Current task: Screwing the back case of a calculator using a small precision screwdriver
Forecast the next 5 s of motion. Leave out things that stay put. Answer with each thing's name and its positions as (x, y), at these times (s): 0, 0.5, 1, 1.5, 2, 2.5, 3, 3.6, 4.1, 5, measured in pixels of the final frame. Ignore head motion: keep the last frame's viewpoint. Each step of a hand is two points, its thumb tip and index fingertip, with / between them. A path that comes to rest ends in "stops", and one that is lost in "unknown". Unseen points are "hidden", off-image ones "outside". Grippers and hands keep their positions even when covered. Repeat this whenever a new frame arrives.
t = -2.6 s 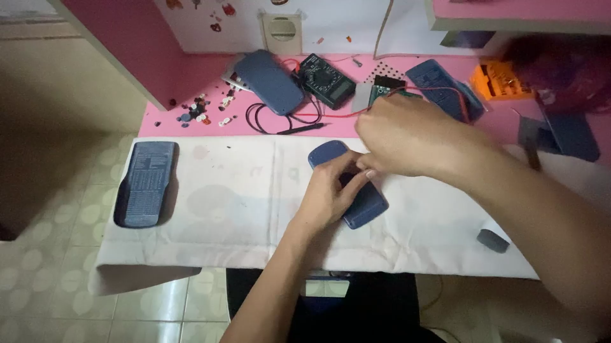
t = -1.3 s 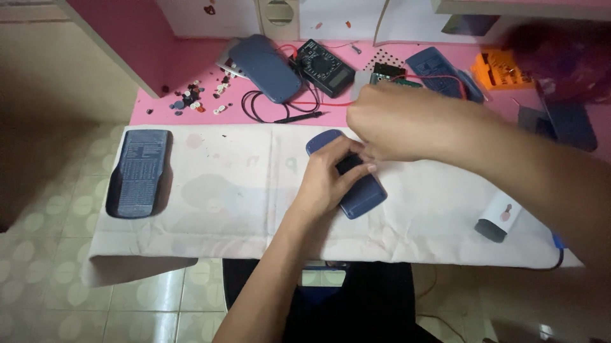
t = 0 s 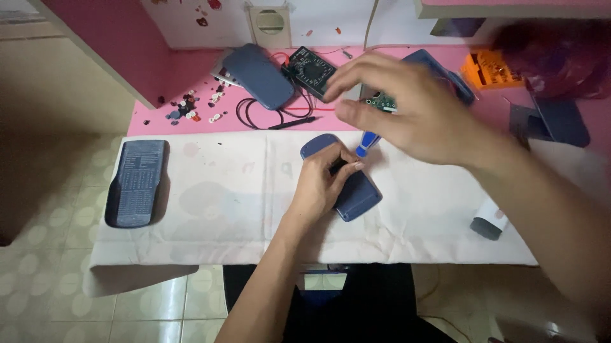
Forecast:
left hand: (360, 160)/(351, 170) (360, 163)/(355, 168) (375, 181)/(360, 161) (364, 172)/(361, 162) (361, 164)/(353, 170) (359, 163)/(360, 165) (359, 164)/(361, 165) (358, 163)/(361, 165) (372, 178)/(368, 160) (372, 179)/(364, 164)
right hand: (337, 108)/(327, 101) (375, 137)/(361, 125) (353, 160)/(360, 135) (345, 131)/(400, 130) (367, 162)/(358, 125) (366, 141)/(399, 122) (356, 135)/(402, 121) (386, 140)/(372, 123) (388, 135)/(372, 122) (371, 143)/(380, 128)

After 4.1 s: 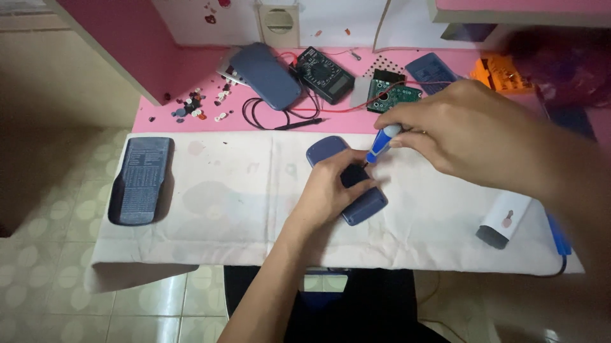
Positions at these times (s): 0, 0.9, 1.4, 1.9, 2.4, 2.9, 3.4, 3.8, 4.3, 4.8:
left hand: (379, 182)/(375, 164) (379, 183)/(371, 167) (382, 183)/(374, 167) (383, 183)/(368, 173) (382, 182)/(369, 173) (375, 181)/(371, 171) (366, 166)/(371, 170) (366, 166)/(374, 169) (374, 166)/(375, 177) (373, 168)/(372, 178)
right hand: (398, 140)/(382, 126) (381, 147)/(390, 133) (384, 140)/(404, 130) (375, 149)/(405, 135) (370, 147)/(411, 132) (378, 131)/(399, 120) (384, 149)/(377, 114) (378, 148)/(379, 119) (404, 115)/(366, 109) (396, 133)/(368, 138)

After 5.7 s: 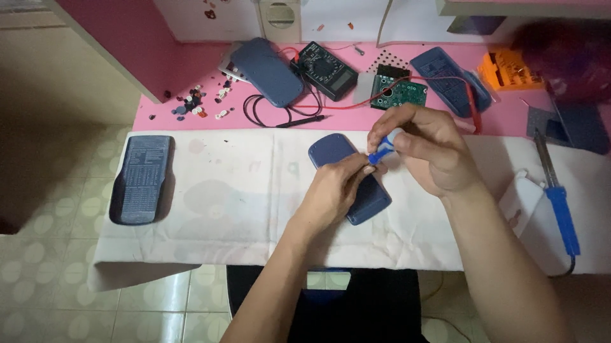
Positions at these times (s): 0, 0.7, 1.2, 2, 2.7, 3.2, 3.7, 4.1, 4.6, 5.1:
blue and grey precision screwdriver: (382, 151) (378, 148) (380, 146) (457, 198) (447, 195) stops
left hand: (372, 167)/(373, 176) (375, 162)/(374, 175) (372, 164)/(375, 173) (201, 174)/(203, 148) (215, 154)/(221, 150) (218, 150)/(223, 146) (299, 154)/(307, 149) (308, 146)/(308, 148) (306, 149)/(312, 147) (296, 152)/(312, 145)
right hand: (393, 141)/(378, 133) (378, 143)/(380, 128) (383, 140)/(387, 122) (497, 211)/(507, 213) (481, 203)/(489, 199) (484, 204)/(488, 200) (477, 200)/(486, 195) (477, 202)/(486, 198) (478, 202)/(491, 194) (478, 203)/(489, 199)

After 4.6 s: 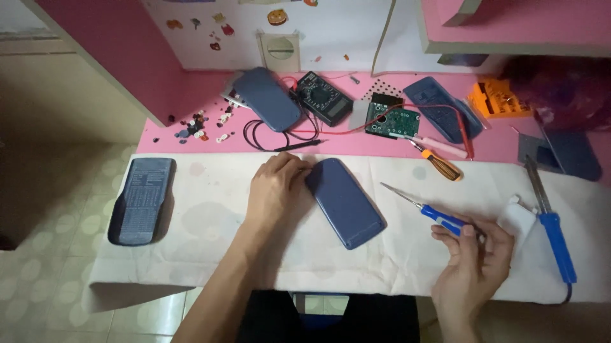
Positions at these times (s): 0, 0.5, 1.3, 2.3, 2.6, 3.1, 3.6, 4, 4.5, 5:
left hand: (303, 169)/(309, 167) (293, 172)/(309, 165) (299, 175)/(311, 167) (297, 178)/(312, 165) (296, 179)/(306, 156) (303, 177)/(306, 163) (300, 176)/(313, 166) (303, 169)/(313, 163) (299, 182)/(311, 168) (309, 181)/(308, 180)
right hand: (467, 224)/(481, 216) (468, 225)/(479, 221) (466, 222)/(476, 218) (466, 221)/(474, 217) (449, 220)/(470, 218) (449, 217)/(470, 215) (448, 217)/(469, 214) (448, 216)/(468, 213) (449, 220)/(467, 217) (451, 221)/(471, 219)

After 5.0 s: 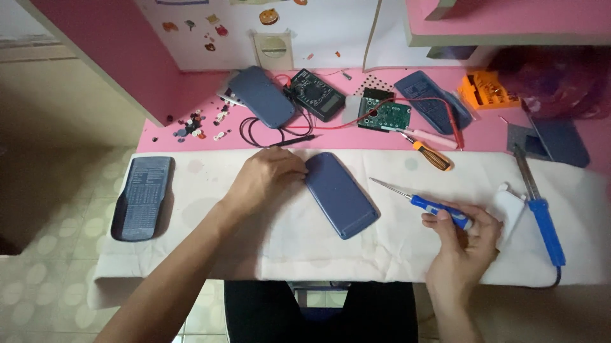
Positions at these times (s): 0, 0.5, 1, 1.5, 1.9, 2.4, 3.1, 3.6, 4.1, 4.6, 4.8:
left hand: (305, 177)/(305, 176) (299, 167)/(300, 170) (295, 178)/(297, 178) (295, 164)/(293, 163) (300, 162)/(300, 164) (304, 162)/(302, 164) (298, 165)/(304, 161) (294, 174)/(306, 163) (290, 179)/(306, 165) stops

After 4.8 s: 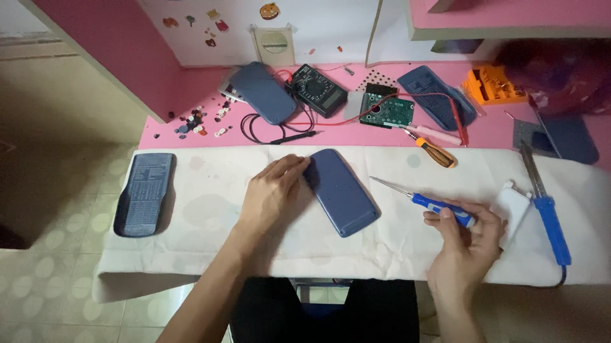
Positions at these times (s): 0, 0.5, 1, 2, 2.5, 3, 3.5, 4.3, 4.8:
dark blue calculator with smooth back case: (341, 192) (341, 192) (342, 195) (368, 198) (367, 196) (363, 198) (341, 194) stops
blue and grey precision screwdriver: (431, 204) (431, 205) (431, 205) (431, 200) (440, 207) (469, 269) (426, 248) (409, 242) (402, 240)
left hand: (291, 178)/(308, 160) (297, 172)/(307, 161) (296, 181)/(309, 163) (355, 262)/(361, 240) (363, 246)/(366, 224) (369, 245)/(375, 219) (351, 237)/(353, 216) stops
right hand: (447, 209)/(465, 209) (446, 210)/(463, 206) (444, 210)/(461, 207) (435, 211)/(456, 203) (456, 212)/(465, 202) (478, 277)/(510, 268) (426, 247)/(452, 239) (405, 242)/(429, 232) (396, 239)/(415, 229)

